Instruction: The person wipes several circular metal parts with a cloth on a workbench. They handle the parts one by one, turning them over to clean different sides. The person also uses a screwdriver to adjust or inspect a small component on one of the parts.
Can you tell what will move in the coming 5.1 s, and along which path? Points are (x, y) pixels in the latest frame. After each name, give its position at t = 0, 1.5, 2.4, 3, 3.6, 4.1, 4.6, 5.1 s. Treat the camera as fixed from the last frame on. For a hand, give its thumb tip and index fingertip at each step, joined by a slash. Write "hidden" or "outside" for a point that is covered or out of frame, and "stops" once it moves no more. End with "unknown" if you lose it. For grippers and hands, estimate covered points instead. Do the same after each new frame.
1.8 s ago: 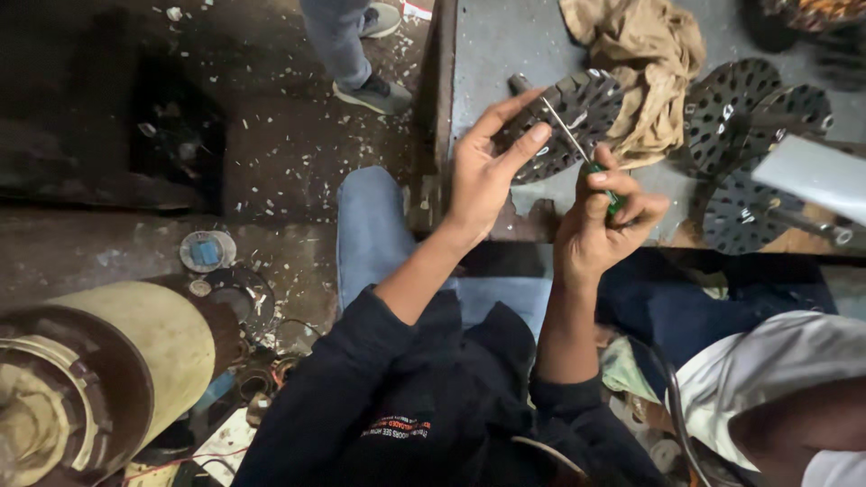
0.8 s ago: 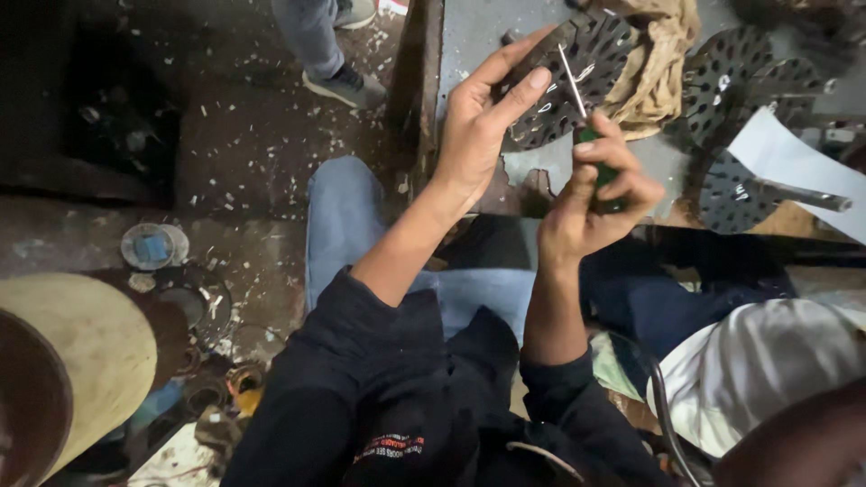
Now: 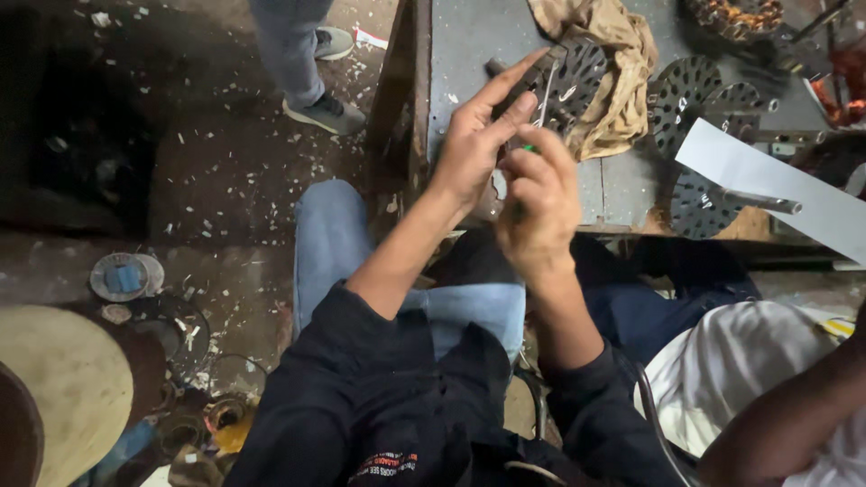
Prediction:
round slotted metal stator with shaft: (562, 89) (557, 98) (554, 98) (547, 102) (555, 102) (565, 90) (562, 97) (556, 102)
green-handled screwdriver: (536, 135) (572, 140) (643, 105) (631, 134) (623, 151) (540, 139) (566, 153) (621, 146)
left hand: (531, 98)/(543, 53) (526, 97)/(532, 51) (538, 127)/(521, 73) (535, 100)/(527, 72) (543, 109)/(536, 68) (542, 116)/(543, 57) (543, 122)/(543, 62) (543, 121)/(540, 67)
right hand: (505, 162)/(513, 175) (558, 156)/(585, 187) (687, 109)/(707, 103) (675, 142)/(702, 137) (622, 149)/(670, 165) (503, 188)/(524, 207) (545, 170)/(563, 208) (618, 167)/(659, 192)

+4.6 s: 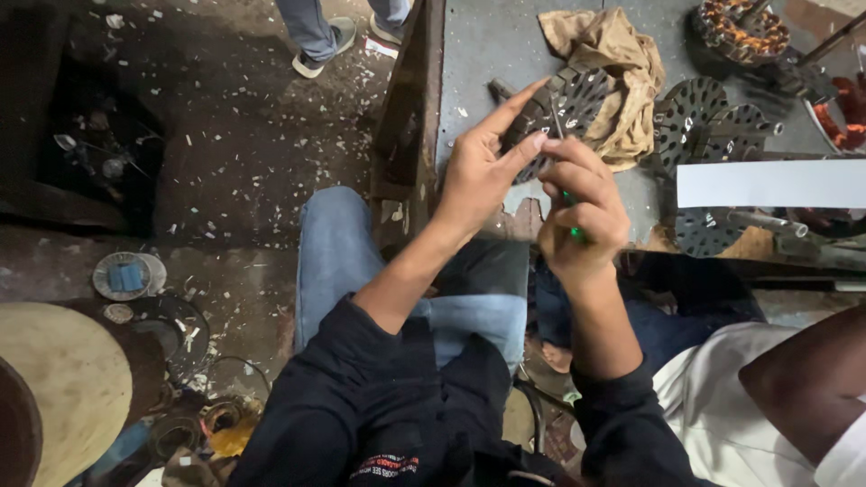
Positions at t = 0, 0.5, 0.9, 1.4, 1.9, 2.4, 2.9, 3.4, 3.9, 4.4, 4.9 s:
round slotted metal stator with shaft: (560, 115) (554, 119) (557, 120) (553, 118) (544, 122) (549, 126) (544, 118) (554, 112) stops
green-handled screwdriver: (566, 165) (617, 159) (568, 167) (623, 132) (608, 130) (636, 133) (614, 157) (533, 167) (535, 168) (532, 163) (529, 163)
left hand: (542, 137)/(543, 83) (542, 137)/(540, 87) (539, 135)/(539, 87) (530, 130)/(525, 90) (523, 130)/(519, 91) (524, 131)/(521, 92) (523, 125)/(517, 84) (527, 127)/(522, 88) (533, 127)/(529, 85) stops
right hand: (545, 181)/(562, 217) (614, 177)/(652, 202) (554, 172)/(574, 211) (658, 141)/(679, 150) (651, 128)/(666, 132) (664, 124)/(680, 139) (623, 161)/(659, 177) (508, 207)/(520, 220) (505, 200)/(524, 215) (506, 193)/(515, 205) (492, 204)/(503, 214)

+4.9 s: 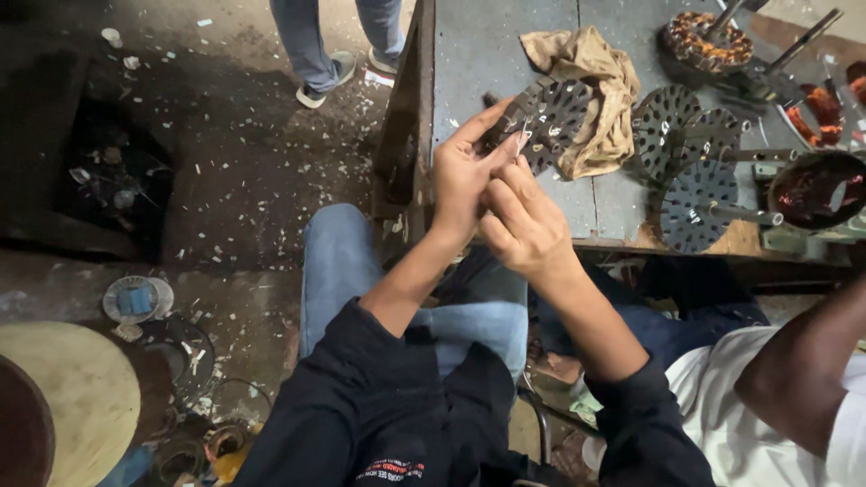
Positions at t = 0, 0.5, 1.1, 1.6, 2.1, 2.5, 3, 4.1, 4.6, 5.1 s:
green-handled screwdriver: (516, 165) (517, 169) (564, 187) (603, 142) (584, 176) (584, 161) (569, 165) (580, 169) (577, 171) (572, 169)
left hand: (520, 136)/(514, 100) (516, 145)/(509, 109) (514, 145)/(506, 110) (520, 147)/(508, 114) (522, 143)/(512, 116) (522, 140)/(510, 114) (518, 142)/(503, 108) (501, 137)/(496, 109) (490, 131)/(491, 113) (491, 128)/(492, 116)
right hand: (484, 206)/(494, 212) (491, 201)/(497, 204) (549, 190)/(570, 212) (643, 129)/(664, 133) (594, 179)/(630, 193) (608, 172)/(640, 181) (583, 184)/(613, 195) (603, 183)/(624, 193) (603, 186)/(622, 192) (597, 185)/(615, 191)

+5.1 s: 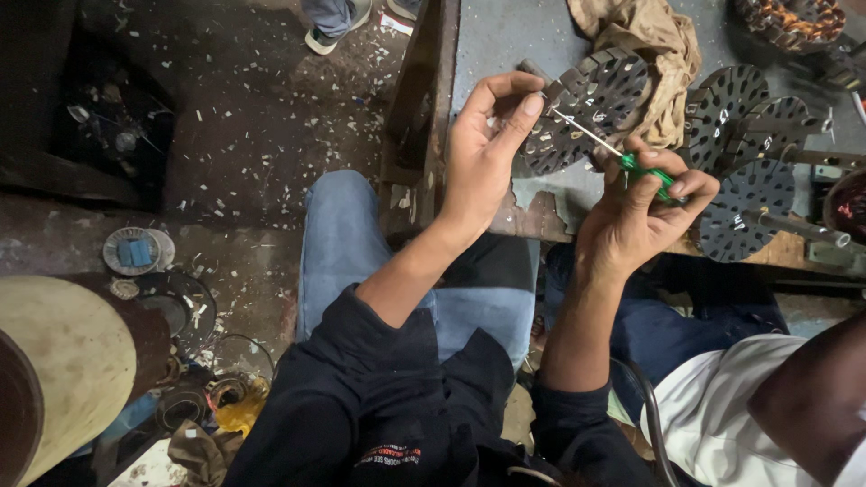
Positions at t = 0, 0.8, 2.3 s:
left hand: (535, 103)/(538, 88) (536, 106)/(543, 86) (539, 88)/(554, 64)

